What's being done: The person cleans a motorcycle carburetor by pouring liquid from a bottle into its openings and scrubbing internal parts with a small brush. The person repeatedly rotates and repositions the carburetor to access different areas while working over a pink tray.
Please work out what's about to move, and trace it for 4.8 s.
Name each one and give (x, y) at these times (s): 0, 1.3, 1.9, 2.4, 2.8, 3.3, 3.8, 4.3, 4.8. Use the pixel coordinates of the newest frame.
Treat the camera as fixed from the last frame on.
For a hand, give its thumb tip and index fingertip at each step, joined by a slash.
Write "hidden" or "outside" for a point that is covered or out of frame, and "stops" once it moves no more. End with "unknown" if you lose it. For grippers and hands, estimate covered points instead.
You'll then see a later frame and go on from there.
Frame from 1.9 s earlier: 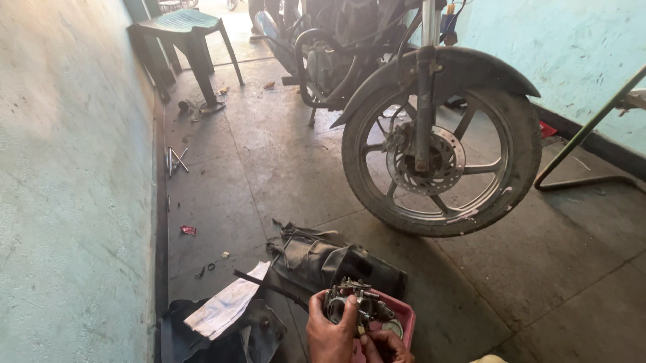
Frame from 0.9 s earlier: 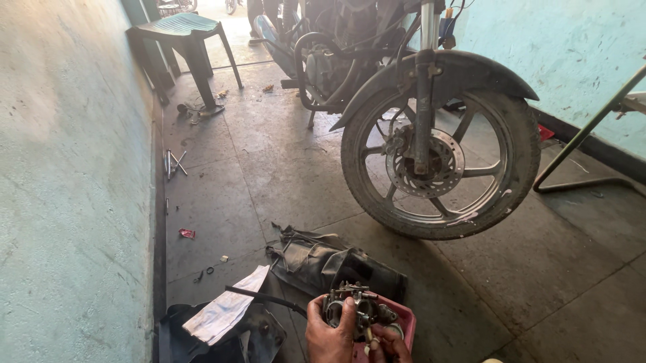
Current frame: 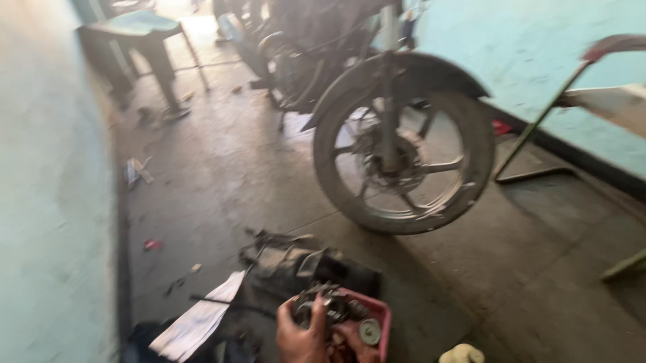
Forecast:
small cream toothbrush: hidden (338, 343) (343, 343) outside outside (357, 358) outside (364, 362) (372, 353)
left hand: (320, 293)/(299, 297) (300, 302)/(295, 305) (301, 306)/(294, 306) (308, 302)/(295, 304) (313, 303)/(299, 307) (314, 307)/(294, 314) (313, 306)/(284, 314) (308, 306)/(290, 311) (309, 306)/(292, 309)
right hand: (335, 322)/(328, 302) (333, 340)/(334, 331) (332, 342)/(333, 335) (359, 355)/(362, 352) outside (333, 342)/(335, 334) (333, 341)/(336, 334) (346, 345)/(347, 339) (348, 338)/(349, 333)

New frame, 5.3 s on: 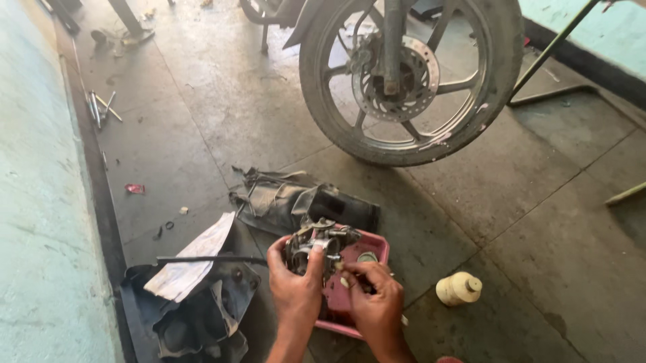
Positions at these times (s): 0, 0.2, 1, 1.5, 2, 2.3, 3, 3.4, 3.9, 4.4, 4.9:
metal carburetor with black hose: (317, 247) (318, 248) (317, 244) (328, 243) (347, 251) (354, 254) (361, 245) (339, 246) (319, 236) (328, 250) (318, 248)
small cream toothbrush: (367, 289) (369, 293) (365, 280) (373, 270) (373, 268) (375, 274) (357, 305) (358, 295) (360, 284) (388, 314) (349, 288)
left hand: (317, 246)/(291, 238) (323, 246)/(294, 234) (321, 239)/(296, 232) (337, 246)/(309, 233) (359, 264)/(327, 231) (365, 271)/(338, 231) (348, 260)/(315, 243) (339, 245)/(327, 243) (307, 238)/(293, 232) (309, 245)/(302, 242) (311, 249)/(290, 245)
right hand: (345, 272)/(348, 265) (345, 278)/(347, 270) (361, 265)/(361, 261) (372, 252)/(370, 245) (364, 252)/(351, 244) (368, 259)/(351, 254) (378, 251)/(358, 244) (357, 252)/(356, 235) (351, 275)/(353, 272) (349, 295)/(349, 295) (331, 269)/(330, 256)

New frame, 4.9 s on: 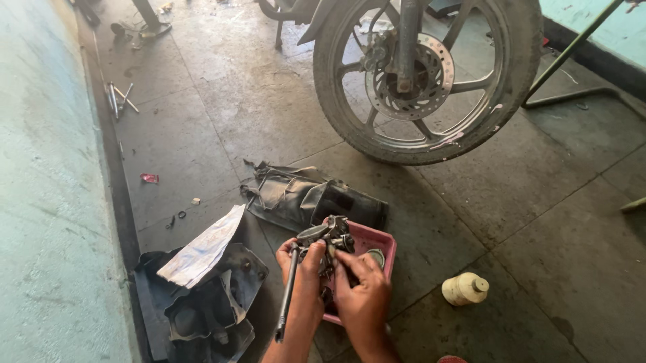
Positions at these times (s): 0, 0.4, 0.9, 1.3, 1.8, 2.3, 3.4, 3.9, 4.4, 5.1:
metal carburetor with black hose: (325, 242) (327, 245) (319, 234) (318, 231) (320, 232) (317, 231) (320, 235) (322, 230) (321, 232) (301, 227)
small cream toothbrush: (355, 282) (359, 288) (361, 282) (356, 278) hidden hidden hidden hidden hidden (372, 305)
left hand: (318, 243)/(298, 239) (324, 246)/(301, 239) (324, 246)/(291, 235) (326, 250)/(292, 230) (327, 250)/(292, 228) (326, 249)/(291, 223) (328, 256)/(294, 224) (330, 250)/(295, 217) (330, 250)/(297, 217) (293, 242)/(274, 214)
right hand: (337, 263)/(337, 251) (346, 265)/(346, 252) (341, 262)/(339, 245) (336, 273)/(334, 256) (341, 276)/(340, 254) (337, 275)/(333, 267) (335, 279)/(331, 265) (344, 273)/(337, 253) (340, 273)/(336, 259) (364, 300)/(357, 274)

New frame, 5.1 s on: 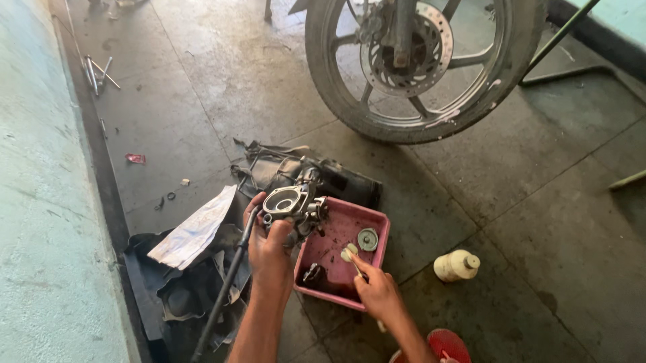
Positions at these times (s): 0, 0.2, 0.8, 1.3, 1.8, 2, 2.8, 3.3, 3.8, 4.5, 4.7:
metal carburetor with black hose: (295, 207) (303, 208) (303, 212) (303, 208) (309, 211) (309, 210) (306, 209) (306, 211) (306, 211) (303, 211) (296, 209)
small cream toothbrush: (365, 282) (363, 297) (337, 280) (319, 280) (323, 281) (320, 274) (324, 272) (324, 288) (322, 289) (321, 283) (314, 277)
left hand: (287, 223)/(267, 194) (291, 225)/(273, 193) (297, 221)/(276, 202) (295, 221)/(276, 203) (298, 226)/(283, 206) (296, 225)/(284, 208) (296, 223)/(279, 205) (297, 223)/(279, 205) (295, 225)/(278, 206) (291, 222)/(276, 203) (286, 222)/(273, 202)
right hand: (357, 278)/(351, 253) (356, 292)/(355, 282) (327, 253)/(322, 224) (316, 253)/(314, 225) (322, 238)/(319, 220) (317, 245)/(312, 221) (314, 247)/(313, 221) (318, 250)/(316, 223) (316, 253)/(316, 224) (312, 263)/(310, 226) (309, 265)/(305, 224)

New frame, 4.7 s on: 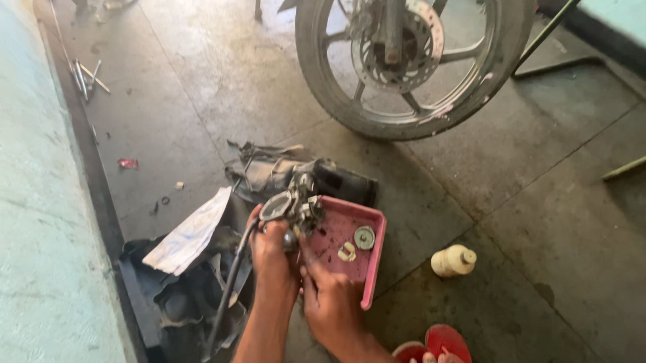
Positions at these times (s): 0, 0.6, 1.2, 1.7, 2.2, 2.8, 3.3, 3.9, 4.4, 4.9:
metal carburetor with black hose: (292, 210) (298, 212) (308, 212) (305, 216) (301, 214) (306, 215) (297, 218) (306, 222) (311, 220) (315, 226)
small cream toothbrush: (311, 277) (315, 272) (355, 293) (327, 252) (330, 250) (327, 248) (339, 272) (364, 266) (356, 258) (367, 267)
left hand: (282, 223)/(268, 203) (286, 225)/(277, 204) (281, 221)/(285, 207) (288, 222)/(279, 209) (288, 220)/(277, 209) (286, 219)/(280, 211) (274, 217)/(267, 212) (266, 213)/(297, 210) (277, 217)/(292, 212) (286, 216)/(287, 219)
right hand: (305, 265)/(300, 224) (313, 268)/(305, 233) (350, 288)/(350, 283) (321, 260)/(312, 219) (329, 268)/(319, 228) (328, 260)/(315, 223) (340, 273)/(327, 239) (366, 276)/(360, 260) (347, 254)/(342, 259) (342, 260)/(343, 253)

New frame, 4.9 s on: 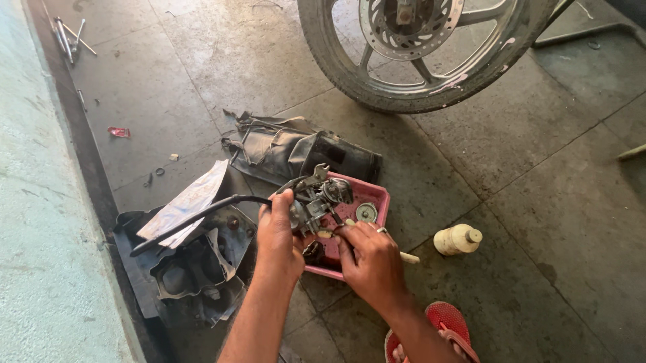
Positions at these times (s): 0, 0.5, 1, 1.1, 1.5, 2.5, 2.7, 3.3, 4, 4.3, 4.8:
metal carburetor with black hose: (316, 202) (323, 204) (323, 204) (325, 201) (330, 203) (340, 207) (340, 205) (340, 201) (333, 204) (331, 203) (315, 196)
small cream toothbrush: (368, 245) (361, 238) (352, 239) (357, 234) (335, 268) (339, 275) (339, 274) (350, 266) (355, 267) (359, 264) (358, 239)
left hand: (285, 191)/(286, 194) (285, 195)/(297, 193) (282, 196)/(301, 195) (283, 197)/(301, 196) (288, 199)/(305, 187) (301, 200)/(310, 182) (300, 199)/(309, 181) (298, 192)/(324, 182) (290, 188)/(340, 203) (286, 187)/(324, 196) (284, 185)/(296, 188)

